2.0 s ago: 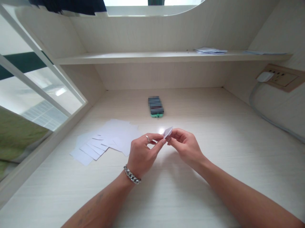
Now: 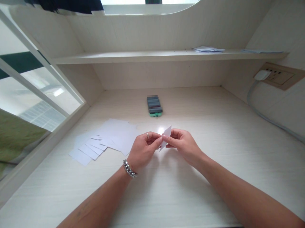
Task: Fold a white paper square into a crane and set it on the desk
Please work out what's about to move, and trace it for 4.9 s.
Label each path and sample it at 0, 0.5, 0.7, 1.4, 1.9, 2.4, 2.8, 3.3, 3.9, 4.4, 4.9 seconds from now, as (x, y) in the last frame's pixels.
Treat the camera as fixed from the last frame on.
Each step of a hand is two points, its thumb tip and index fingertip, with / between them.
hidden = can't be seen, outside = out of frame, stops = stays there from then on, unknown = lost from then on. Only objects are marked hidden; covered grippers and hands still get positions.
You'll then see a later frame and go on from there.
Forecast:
folded white paper: (165, 137) (171, 130) (171, 131) (160, 130) (161, 141) (161, 149) stops
left hand: (165, 139)/(165, 141) (166, 142)/(162, 140) (165, 140)/(162, 141) (158, 134)/(152, 125) (164, 138)/(163, 138) (168, 145)/(165, 146) (168, 144)/(165, 147) (169, 144)/(165, 148) stops
right hand: (163, 135)/(163, 136) (169, 129)/(168, 132) (169, 130)/(168, 132) (165, 135)/(166, 133) (165, 133)/(164, 134) (165, 139)/(165, 136) (165, 141)/(166, 137) (165, 142)/(169, 139) (165, 143)/(171, 139) (167, 137)/(173, 135) (165, 142)/(168, 135)

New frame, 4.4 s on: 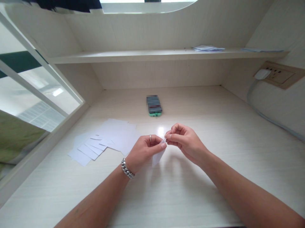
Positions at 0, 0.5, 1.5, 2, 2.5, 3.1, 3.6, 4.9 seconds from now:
folded white paper: (160, 150) (160, 149) (161, 147) (162, 144) (163, 137) (157, 134) (156, 142) (161, 136)
left hand: (169, 145)/(165, 148) (168, 144)/(165, 150) (167, 143)/(165, 148) (168, 143)/(164, 148) (166, 143)/(164, 139) (163, 137)/(156, 128) (142, 123)/(136, 121) (162, 138)/(156, 134)
right hand: (167, 137)/(173, 135) (164, 142)/(167, 135) (166, 137)/(168, 127) (164, 139)/(168, 130) (167, 130)/(171, 127) (158, 139)/(161, 147) (156, 144)/(161, 151) (162, 137)/(165, 135)

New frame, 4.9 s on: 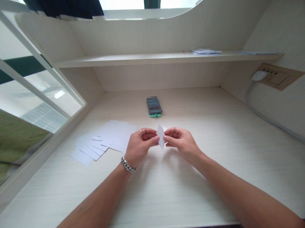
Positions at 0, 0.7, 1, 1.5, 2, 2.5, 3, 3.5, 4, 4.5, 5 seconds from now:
left hand: (162, 138)/(156, 134) (163, 140)/(159, 137) (163, 142)/(162, 138) (160, 142)/(162, 142) (163, 141)/(161, 138) (164, 143)/(158, 139) (165, 144)/(158, 139) (165, 144)/(158, 139) (165, 145)/(157, 139) (165, 140)/(162, 143) (164, 140)/(162, 143)
right hand: (162, 137)/(165, 135) (163, 139)/(163, 137) (162, 141)/(163, 139) (163, 140)/(163, 139) (162, 141)/(164, 137) (162, 139)/(169, 138) (163, 139)/(169, 139) (162, 140)/(169, 140) (161, 141)/(170, 139) (164, 137)/(170, 132) (164, 138)/(169, 133)

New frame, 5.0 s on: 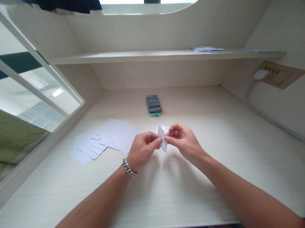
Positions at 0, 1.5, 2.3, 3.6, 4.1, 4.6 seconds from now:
left hand: (164, 139)/(162, 142) (164, 138)/(165, 134) (165, 142)/(162, 140) (163, 139)/(163, 137) (163, 138)/(163, 138) (162, 138)/(163, 140)
right hand: (164, 137)/(169, 132) (166, 135)/(171, 134) (163, 139)/(161, 138) (164, 138)/(164, 134) (164, 137)/(160, 138) (164, 138)/(162, 141)

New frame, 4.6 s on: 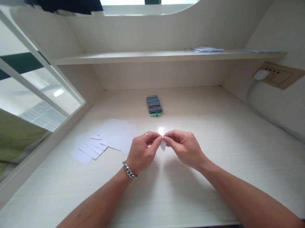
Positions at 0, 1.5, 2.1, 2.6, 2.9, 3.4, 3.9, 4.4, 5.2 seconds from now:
folded white paper: (163, 144) (161, 142) (160, 142) (163, 137) (161, 138) (161, 139) (157, 135) (161, 133) (161, 134)
left hand: (162, 138)/(163, 141) (162, 136)/(162, 139) (162, 136)/(161, 138) (166, 142)/(165, 135) (163, 139)/(162, 135) (163, 139)/(159, 137) (163, 140)/(152, 130) (163, 138)/(161, 135) (160, 136)/(159, 134)
right hand: (164, 138)/(162, 141) (161, 136)/(163, 141) (162, 136)/(163, 140) (164, 134)/(165, 138) (163, 135)/(163, 137) (162, 136)/(162, 140) (162, 140)/(161, 140) (163, 139)/(161, 136) (162, 138)/(161, 135)

